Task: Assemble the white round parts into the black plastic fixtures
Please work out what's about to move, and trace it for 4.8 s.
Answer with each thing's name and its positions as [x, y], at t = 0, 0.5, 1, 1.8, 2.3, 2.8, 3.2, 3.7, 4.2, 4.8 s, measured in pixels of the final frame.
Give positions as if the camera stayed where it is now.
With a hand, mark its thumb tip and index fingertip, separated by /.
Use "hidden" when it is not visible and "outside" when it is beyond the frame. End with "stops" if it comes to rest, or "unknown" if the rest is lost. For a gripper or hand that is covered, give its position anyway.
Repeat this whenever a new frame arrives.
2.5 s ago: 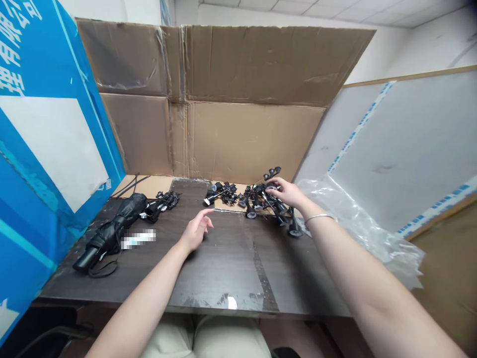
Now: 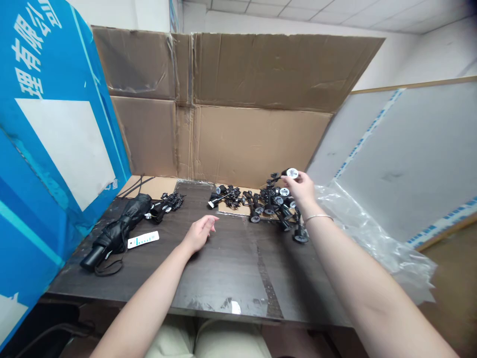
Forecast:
black plastic fixture with white round insert: [286, 175] [227, 202] [217, 220] stops
left hand: [213, 218]/[218, 221] [214, 221]/[208, 204] [219, 226]/[216, 212] [216, 224]/[216, 213] [214, 223]/[217, 211] [207, 217]/[215, 211] [212, 215]/[213, 211] [211, 215]/[215, 210] [213, 215]/[215, 213] [213, 217]/[216, 208]
right hand: [282, 176]/[288, 172] [227, 209]/[228, 195] [215, 227]/[214, 213] [215, 226]/[216, 213] [215, 225]/[215, 210] [214, 225]/[213, 210] [213, 226]/[210, 210] [213, 224]/[212, 210] [221, 218]/[213, 213] [222, 217]/[214, 212]

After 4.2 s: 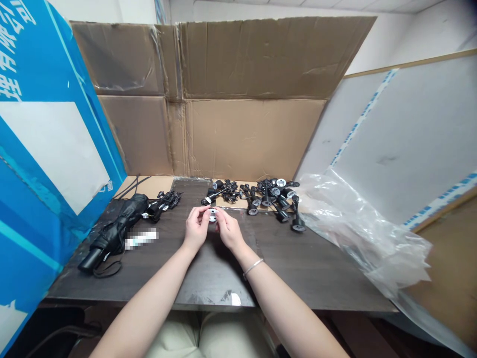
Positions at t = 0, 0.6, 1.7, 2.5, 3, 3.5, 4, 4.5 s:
left hand: [208, 211]/[210, 209] [209, 213]/[212, 204] [208, 213]/[213, 209] [209, 211]/[213, 208] [211, 211]/[215, 206] [211, 210]/[215, 206] [209, 211]/[213, 218] [209, 214]/[214, 227]

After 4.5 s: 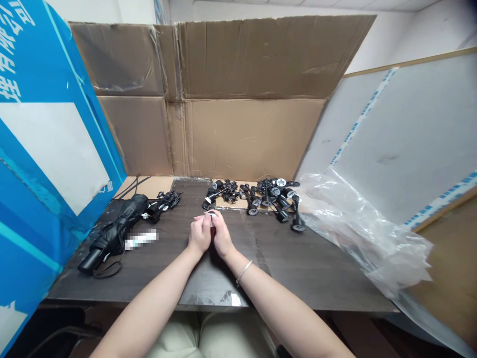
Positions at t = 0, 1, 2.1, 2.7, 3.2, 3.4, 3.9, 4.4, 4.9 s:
black plastic fixture with white round insert: [212, 214] [213, 214] [214, 215] [215, 216] [214, 217] [216, 217] [235, 206] [291, 180] [288, 187]
right hand: [214, 215]/[206, 215] [213, 215]/[210, 215] [209, 220]/[207, 214] [211, 227]/[209, 217] [214, 221]/[209, 214] [219, 213]/[210, 213] [230, 214]/[226, 204] [291, 196]/[285, 188] [294, 197]/[285, 186]

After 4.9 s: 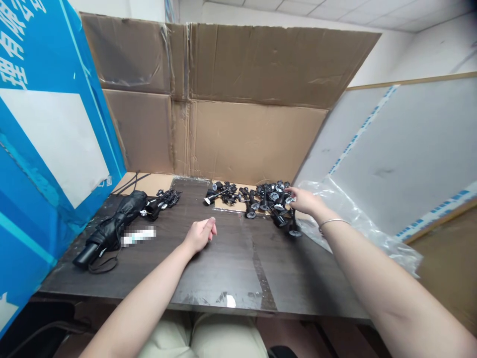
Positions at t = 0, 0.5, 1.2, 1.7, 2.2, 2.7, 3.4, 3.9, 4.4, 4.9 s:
black plastic fixture with white round insert: [210, 199] [210, 199] [210, 200] [209, 199] [212, 197] [220, 202] [215, 215] [215, 213] [218, 214] [222, 212]
left hand: [213, 218]/[214, 235] [218, 222]/[214, 236] [218, 224]/[213, 237] [218, 224]/[214, 237] [218, 223]/[213, 237] [209, 216]/[205, 210] [214, 223]/[210, 210] [211, 222]/[207, 210] [214, 221]/[209, 211] [218, 223]/[211, 213]
right hand: [292, 203]/[284, 191] [252, 200]/[247, 199] [207, 204]/[213, 195] [212, 204]/[212, 193] [212, 202]/[215, 191] [220, 216]/[225, 197] [214, 229]/[214, 209] [215, 222]/[218, 205] [216, 220]/[219, 209] [219, 218]/[224, 207]

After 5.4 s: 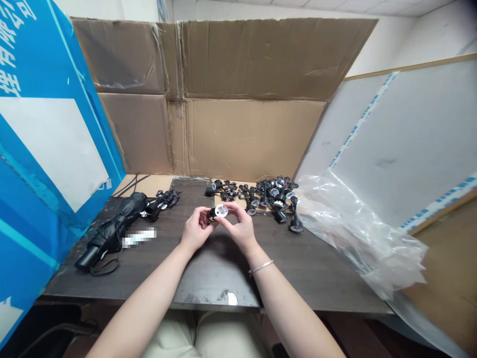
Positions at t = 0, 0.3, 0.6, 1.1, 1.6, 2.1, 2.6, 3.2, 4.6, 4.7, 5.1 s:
left hand: [217, 222]/[210, 212] [215, 222]/[209, 212] [214, 223]/[210, 212] [212, 223]/[208, 212] [213, 222]/[209, 213] [214, 222]/[209, 214] [215, 222]/[207, 213] [214, 222]/[208, 213] [206, 214]/[210, 207] stops
right hand: [217, 218]/[222, 206] [215, 220]/[218, 209] [217, 220]/[219, 210] [215, 221]/[217, 211] [217, 220]/[221, 210] [218, 218]/[221, 209] [214, 222]/[216, 210] [213, 222]/[212, 209] stops

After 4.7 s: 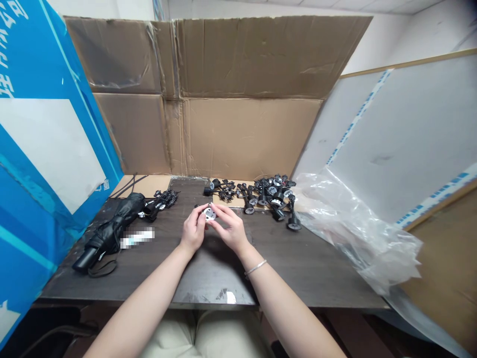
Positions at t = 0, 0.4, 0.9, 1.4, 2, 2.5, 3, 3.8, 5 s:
left hand: [203, 213]/[207, 206] [203, 214]/[207, 207] [204, 215]/[207, 208] [205, 214]/[206, 209] [205, 214]/[207, 210] [204, 215]/[206, 212] [206, 218]/[210, 211] [200, 212]/[203, 210] [218, 228]/[215, 214]
right hand: [210, 221]/[208, 204] [209, 222]/[207, 205] [213, 213]/[208, 206] [212, 214]/[207, 208] [213, 214]/[208, 204] [210, 216]/[206, 210] [211, 215]/[207, 212] [205, 219]/[205, 205] [212, 217]/[206, 215]

